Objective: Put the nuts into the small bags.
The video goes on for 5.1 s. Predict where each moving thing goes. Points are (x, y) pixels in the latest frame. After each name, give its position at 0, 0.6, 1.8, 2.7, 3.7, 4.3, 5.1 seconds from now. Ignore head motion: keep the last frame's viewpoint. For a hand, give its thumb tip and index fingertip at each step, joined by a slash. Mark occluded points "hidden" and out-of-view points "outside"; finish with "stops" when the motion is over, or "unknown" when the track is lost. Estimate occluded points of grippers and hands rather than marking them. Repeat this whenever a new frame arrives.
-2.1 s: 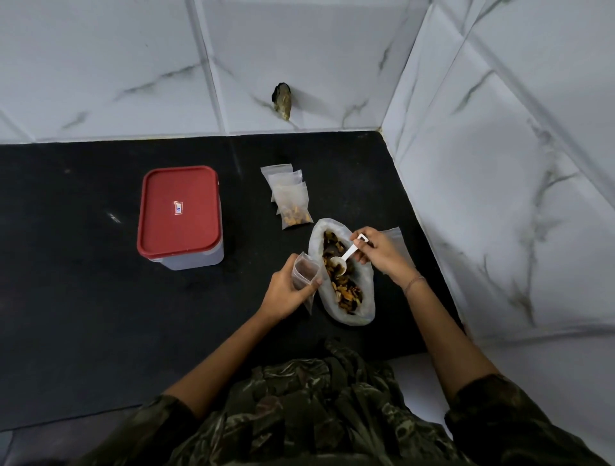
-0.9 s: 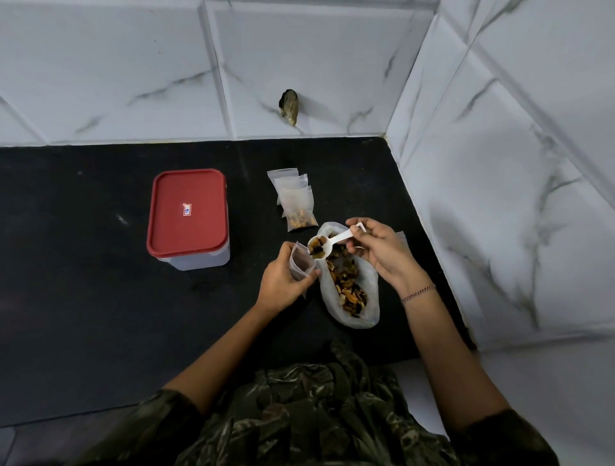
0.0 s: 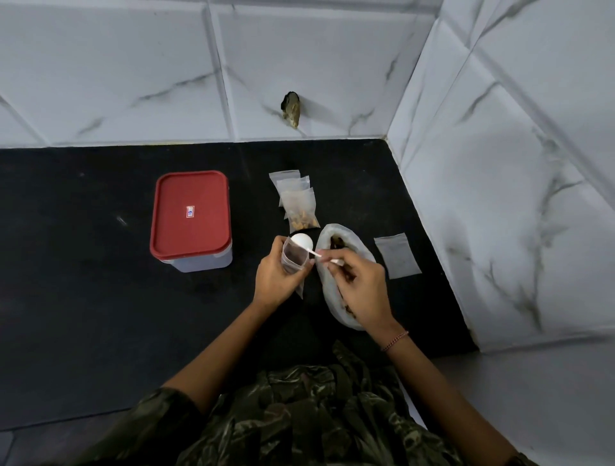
white plastic measuring spoon: (313, 252) (360, 256) (342, 260) (341, 245) (301, 261) (305, 272) (295, 289)
small clear zip bag: (295, 260) (303, 268) (314, 271) (302, 265) (284, 257) (263, 266) (270, 260)
left hand: (317, 260)/(297, 248) (319, 268)/(306, 253) (325, 270)/(314, 263) (319, 269)/(305, 251) (306, 260)/(287, 247) (285, 265)/(262, 249) (290, 269)/(271, 245)
right hand: (328, 259)/(319, 253) (365, 255)/(365, 248) (351, 256)/(348, 250) (357, 250)/(356, 244) (313, 277)/(306, 254) (305, 287)/(307, 279) (278, 275)/(279, 266)

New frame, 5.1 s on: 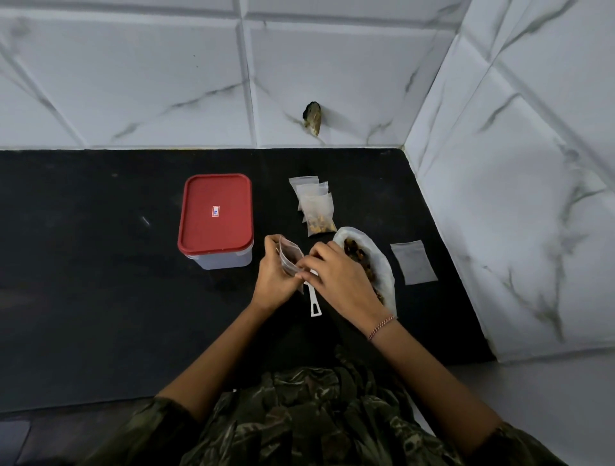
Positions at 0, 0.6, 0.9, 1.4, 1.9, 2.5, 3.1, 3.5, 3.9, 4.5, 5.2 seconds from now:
small clear zip bag: (291, 258) (314, 251) (314, 243) (316, 237) (314, 234) (313, 227) (317, 206) (319, 210) (318, 213) (318, 210) (311, 207)
left hand: (311, 268)/(292, 245) (300, 235)/(300, 235) (300, 228)/(304, 230) (301, 222)/(304, 222) (308, 218)/(307, 216) (308, 211)/(307, 212) (311, 207)/(310, 209) (310, 208)/(310, 209) (312, 217)/(300, 212) (314, 222)/(312, 210) (304, 221)/(308, 199)
right hand: (299, 273)/(300, 264) (332, 236)/(329, 234) (330, 228)/(332, 218) (308, 224)/(315, 228) (315, 219)/(316, 218) (330, 213)/(329, 213) (323, 191)/(318, 193) (321, 210)/(323, 209) (325, 219)/(338, 202) (330, 221)/(322, 213) (321, 221)/(313, 209)

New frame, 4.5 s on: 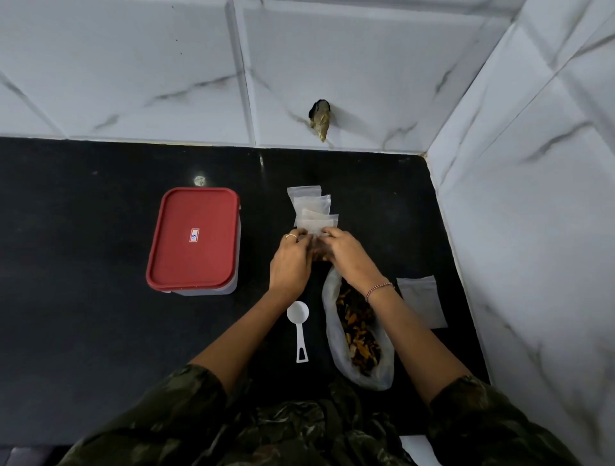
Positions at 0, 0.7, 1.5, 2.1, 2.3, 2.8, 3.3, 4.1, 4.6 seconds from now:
small clear zip bag: (423, 302) (423, 302) (423, 302) (425, 304) (417, 298) (418, 293) (409, 272) (338, 263) (324, 256)
left hand: (310, 248)/(310, 232) (300, 245)/(306, 219) (342, 255)/(344, 237) (434, 296)/(444, 300) (432, 291)/(432, 296) (424, 288)/(427, 293) (397, 271)/(396, 269) (350, 266)/(331, 265) (312, 264)/(316, 248)
right hand: (329, 247)/(322, 234) (320, 244)/(312, 227) (354, 255)/(351, 230) (440, 293)/(443, 277) (444, 305)/(447, 288) (437, 306)/(441, 291) (431, 287)/(429, 274) (346, 272)/(350, 269) (335, 264)/(329, 248)

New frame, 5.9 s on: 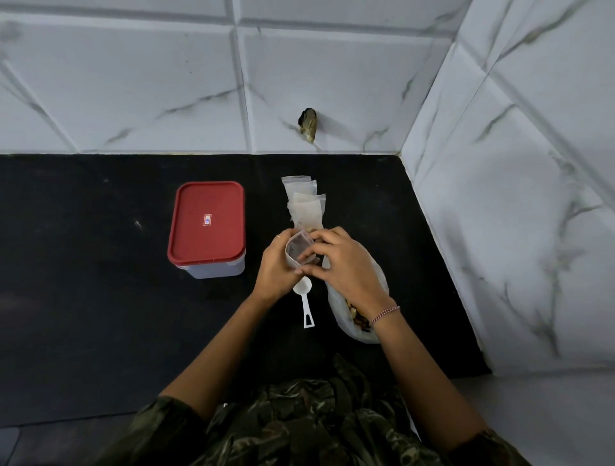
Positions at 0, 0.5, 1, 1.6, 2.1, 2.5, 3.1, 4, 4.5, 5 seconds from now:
white plastic measuring spoon: (305, 299) (305, 299) (327, 279) (385, 308) (375, 303) (375, 296) (377, 298) (374, 277) (333, 276) (324, 265)
small clear zip bag: (301, 252) (285, 272) (291, 290) (334, 302) (336, 304) (336, 304) (334, 302) (322, 284) (314, 273) (313, 271)
left hand: (318, 260)/(309, 237) (307, 277)/(294, 258) (312, 295)/(297, 277) (350, 311)/(334, 292) (348, 314)/(338, 296) (348, 312)/(342, 297) (343, 311)/(341, 296) (341, 292)/(326, 268) (336, 279)/(318, 263) (335, 273)/(314, 257)
right hand: (297, 266)/(299, 255) (308, 296)/(314, 282) (326, 289)/(331, 272) (393, 315)/(387, 303) (384, 304)/(377, 298) (388, 294)/(376, 291) (387, 300)/(377, 298) (387, 286)/(378, 278) (343, 279)/(339, 265) (342, 284)/(334, 272)

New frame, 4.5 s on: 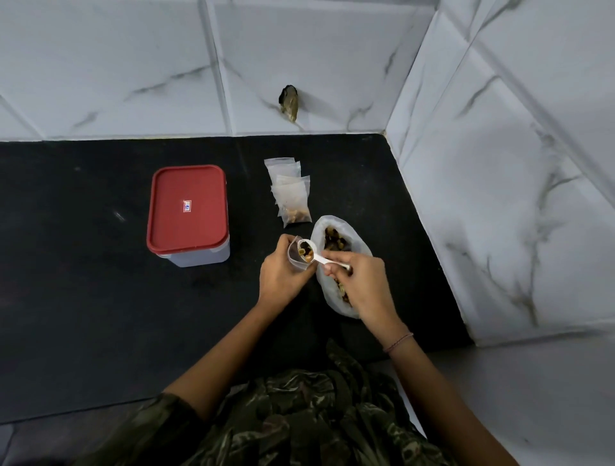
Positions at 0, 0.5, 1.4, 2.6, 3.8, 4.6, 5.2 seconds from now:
white plastic measuring spoon: (319, 258) (308, 248) (351, 264) (353, 275) (353, 276) (335, 257) (303, 257)
small clear zip bag: (300, 256) (299, 254) (316, 277) (322, 271) (320, 268) (307, 264) (297, 256)
left hand: (322, 261)/(303, 246) (320, 255)/(300, 240) (330, 279)/(318, 263) (335, 270)/(323, 262) (335, 269)/(321, 257) (329, 273)/(310, 252) (315, 261)/(303, 247)
right hand: (329, 260)/(325, 247) (327, 266)/(319, 253) (360, 274)/(357, 263) (364, 273)/(357, 271) (364, 277)/(357, 274) (345, 265)/(341, 256) (325, 275)/(314, 259)

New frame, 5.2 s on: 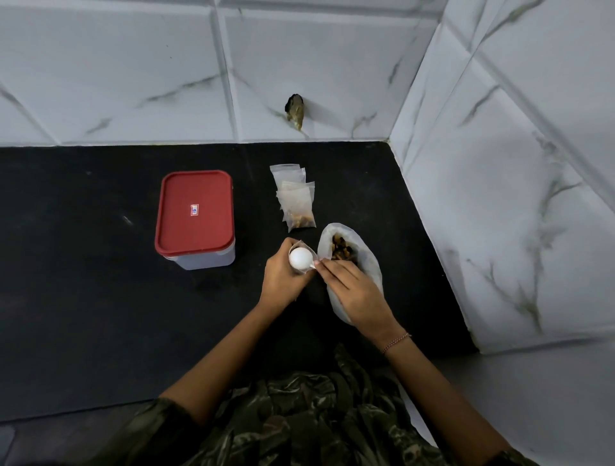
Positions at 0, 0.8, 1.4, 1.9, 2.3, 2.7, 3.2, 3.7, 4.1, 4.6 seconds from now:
white plastic measuring spoon: (307, 260) (324, 251) (317, 265) (322, 264) (322, 268) (337, 263) (372, 289) (359, 287) (360, 284) (358, 280)
small clear zip bag: (302, 260) (304, 261) (306, 263) (309, 262) (313, 268) (307, 268) (317, 282) (325, 288) (324, 286) (331, 289)
left hand: (319, 265)/(307, 251) (320, 270)/(308, 252) (327, 271)/(308, 248) (330, 268)/(314, 247) (330, 274)/(319, 257) (322, 273)/(314, 257) (333, 285)/(317, 272) (338, 293)/(329, 279) (336, 292)/(330, 281) (340, 295)/(336, 285)
right hand: (329, 279)/(318, 263) (337, 261)/(330, 248) (338, 280)/(327, 261) (343, 278)/(335, 257) (344, 279)/(331, 264) (350, 271)/(342, 263) (376, 289)/(379, 287) (367, 280)/(373, 294) (369, 280)/(369, 288) (368, 276)/(363, 281)

